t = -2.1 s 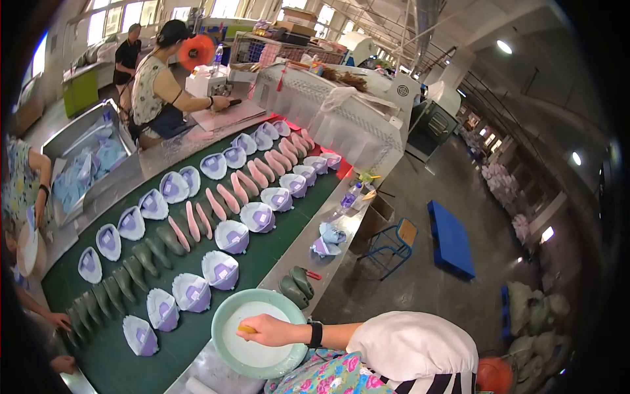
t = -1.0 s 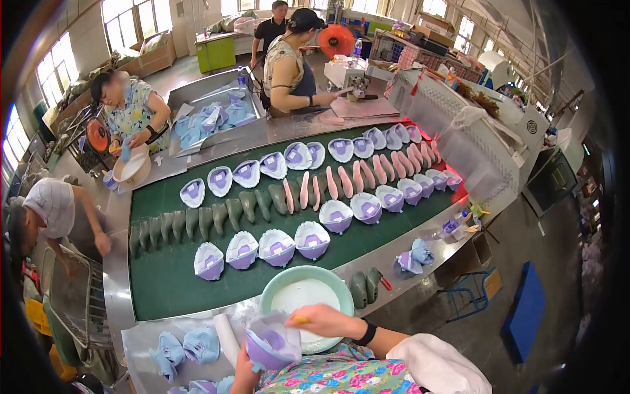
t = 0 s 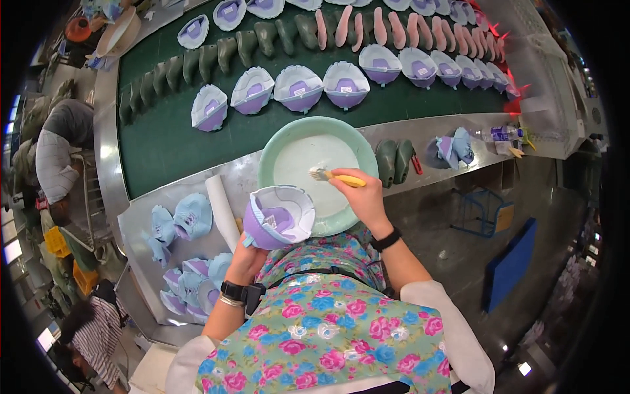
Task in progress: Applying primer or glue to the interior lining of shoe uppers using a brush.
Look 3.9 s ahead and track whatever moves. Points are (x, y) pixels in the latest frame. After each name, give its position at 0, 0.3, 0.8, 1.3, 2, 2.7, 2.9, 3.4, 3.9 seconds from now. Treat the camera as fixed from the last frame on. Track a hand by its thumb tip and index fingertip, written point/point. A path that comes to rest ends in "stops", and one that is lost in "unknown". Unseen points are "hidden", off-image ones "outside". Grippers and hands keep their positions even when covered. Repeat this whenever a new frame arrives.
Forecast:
yellow-handled brush: (338, 177) (336, 183) (341, 222) (306, 198) (330, 191) (308, 182) (318, 179) (304, 180) (225, 224)
purple and blue shoe upper: (279, 217) (299, 216) (281, 208) (287, 245) (280, 242) (171, 139) (189, 121) stops
purple and blue shoe upper: (193, 217) (193, 217) (193, 217) (193, 217) (193, 217) (193, 217) (193, 217) (198, 222) (195, 195)
left hand: (258, 225)/(266, 212) (272, 224)/(279, 208) (260, 218)/(254, 194) (265, 219)/(276, 209) (275, 224)/(280, 223) (193, 161)/(186, 158) (208, 211)/(187, 201) (199, 224)/(181, 225) (208, 194)/(218, 181)
right hand: (335, 183)/(336, 173) (331, 191)/(331, 179) (332, 215)/(337, 225) (300, 206)/(305, 199) (320, 188)/(332, 189) (303, 174)/(312, 182) (310, 157)/(315, 169) (287, 161)/(290, 175) (226, 231)/(209, 218)

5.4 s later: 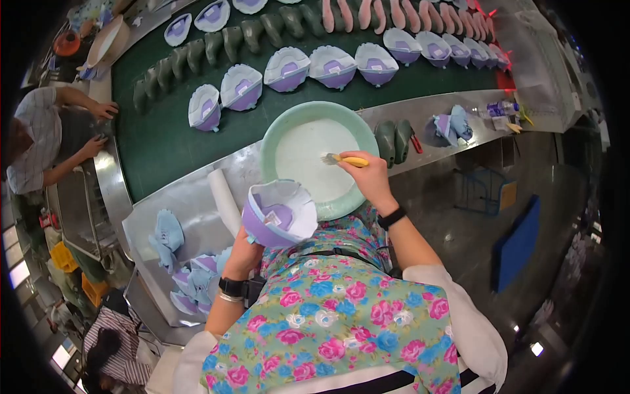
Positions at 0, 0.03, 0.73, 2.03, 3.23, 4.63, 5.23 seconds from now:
yellow-handled brush: (345, 160) (346, 161) (355, 200) (333, 185) (251, 159) (320, 161) (311, 174)
purple and blue shoe upper: (280, 213) (282, 210) (290, 196) (221, 197) (185, 119) stops
purple and blue shoe upper: (169, 230) (169, 230) (169, 230) (169, 230) (159, 236) (241, 267) (257, 220)
left hand: (262, 227)/(262, 211) (264, 223)/(266, 209) (271, 211)/(262, 185) (212, 205)/(221, 196) (176, 226)/(165, 221) (249, 280)/(254, 252) (243, 229)/(251, 220)
right hand: (342, 165)/(344, 157) (342, 166)/(344, 157) (345, 195)/(352, 205) (328, 170)/(337, 180) (238, 164)/(249, 176) (314, 159)/(320, 158) (308, 178)/(310, 170)

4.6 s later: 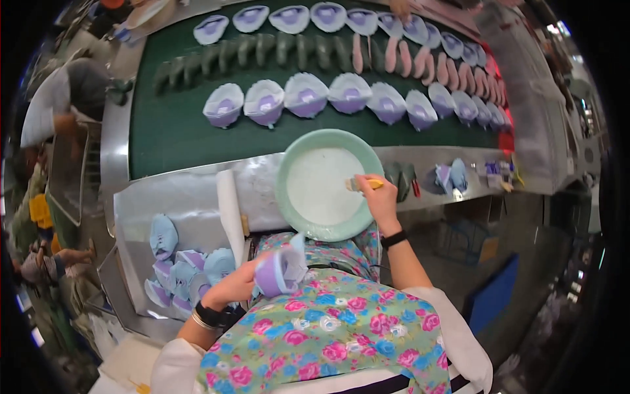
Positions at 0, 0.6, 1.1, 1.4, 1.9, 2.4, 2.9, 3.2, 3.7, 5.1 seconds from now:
yellow-handled brush: (364, 183) (354, 193) (360, 213) (357, 235) (364, 216) (332, 205) (337, 194) (314, 186) (269, 176) (318, 196)
purple and blue shoe upper: (281, 268) (296, 225) (308, 220) (298, 209) (284, 220) (301, 244) (191, 135) (200, 115) stops
purple and blue shoe upper: (163, 236) (163, 236) (163, 236) (163, 236) (163, 236) (163, 236) (163, 236) (163, 236) (171, 225) (240, 280)
left hand: (277, 284)/(287, 257) (274, 231)/(281, 225) (285, 233)/(288, 208) (276, 221)/(274, 196) (262, 212)/(273, 219) (286, 237)/(279, 250) (195, 148)/(193, 143) (202, 152)/(196, 146) (161, 230)/(161, 229) (229, 293)/(237, 274)
right hand: (360, 180)/(363, 181) (351, 197)/(354, 189) (356, 209)/(358, 213) (350, 228)/(353, 238) (357, 217)/(358, 209) (327, 206)/(332, 208) (335, 181)/(338, 192) (312, 171)/(317, 183) (256, 169)/(259, 178) (314, 196)/(317, 194)

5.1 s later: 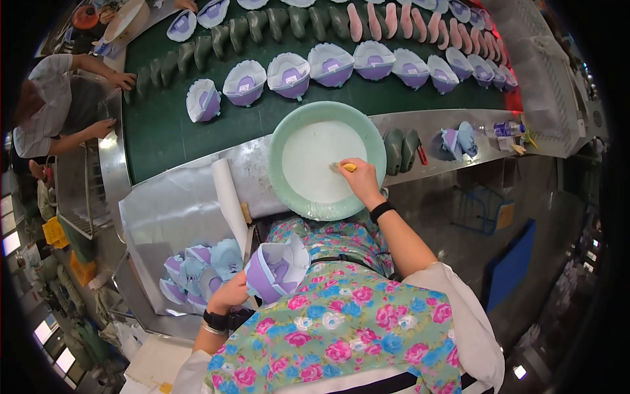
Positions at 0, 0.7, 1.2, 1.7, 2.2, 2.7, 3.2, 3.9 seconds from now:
yellow-handled brush: (344, 167) (351, 165) (347, 204) (327, 188) (352, 188) (330, 174) (295, 150) (209, 202)
purple and blue shoe upper: (277, 269) (302, 200) (289, 175) (286, 210) (287, 209) (180, 125) (181, 114) (181, 114)
purple and blue shoe upper: hidden hidden hidden hidden hidden (189, 279) (186, 281) (175, 221)
left hand: (265, 284)/(270, 263) (277, 209)/(282, 190) (266, 188)/(262, 164) (270, 197)/(282, 201) (260, 196)/(273, 196) (182, 139)/(174, 137) (191, 259)/(178, 256) (188, 234)/(174, 223)
right hand: (340, 168)/(342, 165) (351, 166)/(353, 161) (341, 195)/(347, 203) (326, 196)/(324, 188) (350, 181)/(356, 188) (328, 165)/(333, 169) (283, 124)/(294, 141) (203, 224)/(186, 197)

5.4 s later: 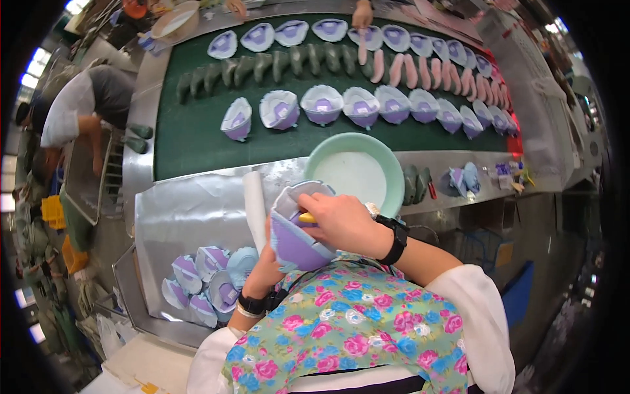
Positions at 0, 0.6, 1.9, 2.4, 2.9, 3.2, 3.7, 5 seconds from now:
yellow-handled brush: (330, 215) (365, 193) (387, 216) (367, 208) (380, 199) (389, 182) (439, 194) (510, 180)
purple and blue shoe upper: (300, 229) (301, 272) (337, 187) (335, 213) (331, 224) (223, 166) (213, 125) hidden
left hand: (295, 250)/(291, 226) (293, 293)/(301, 271) (307, 200)/(301, 178) (312, 203)/(330, 207) (310, 209)/(318, 214) (218, 185)/(222, 178) (219, 146)/(223, 142) (455, 210)/(456, 202)
right hand: (303, 229)/(309, 211) (362, 193)/(364, 193) (384, 210)/(385, 217) (367, 216)/(367, 205) (379, 193)/(383, 201) (391, 163)/(395, 175) (449, 174)/(441, 179) (505, 171)/(507, 176)

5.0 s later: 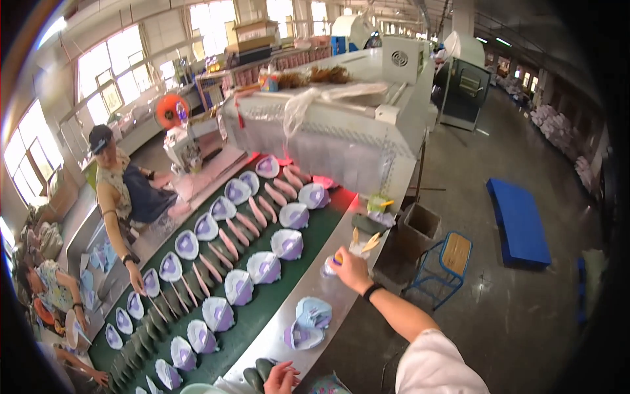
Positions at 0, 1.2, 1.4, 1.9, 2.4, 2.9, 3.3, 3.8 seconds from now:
yellow-handled brush: (345, 256) hidden hidden hidden (517, 391) hidden hidden (529, 392)
clear plastic bottle with purple label: (332, 266) outside hidden hidden outside hidden hidden hidden
purple bottle cap: (338, 258) hidden hidden hidden outside hidden hidden (529, 386)

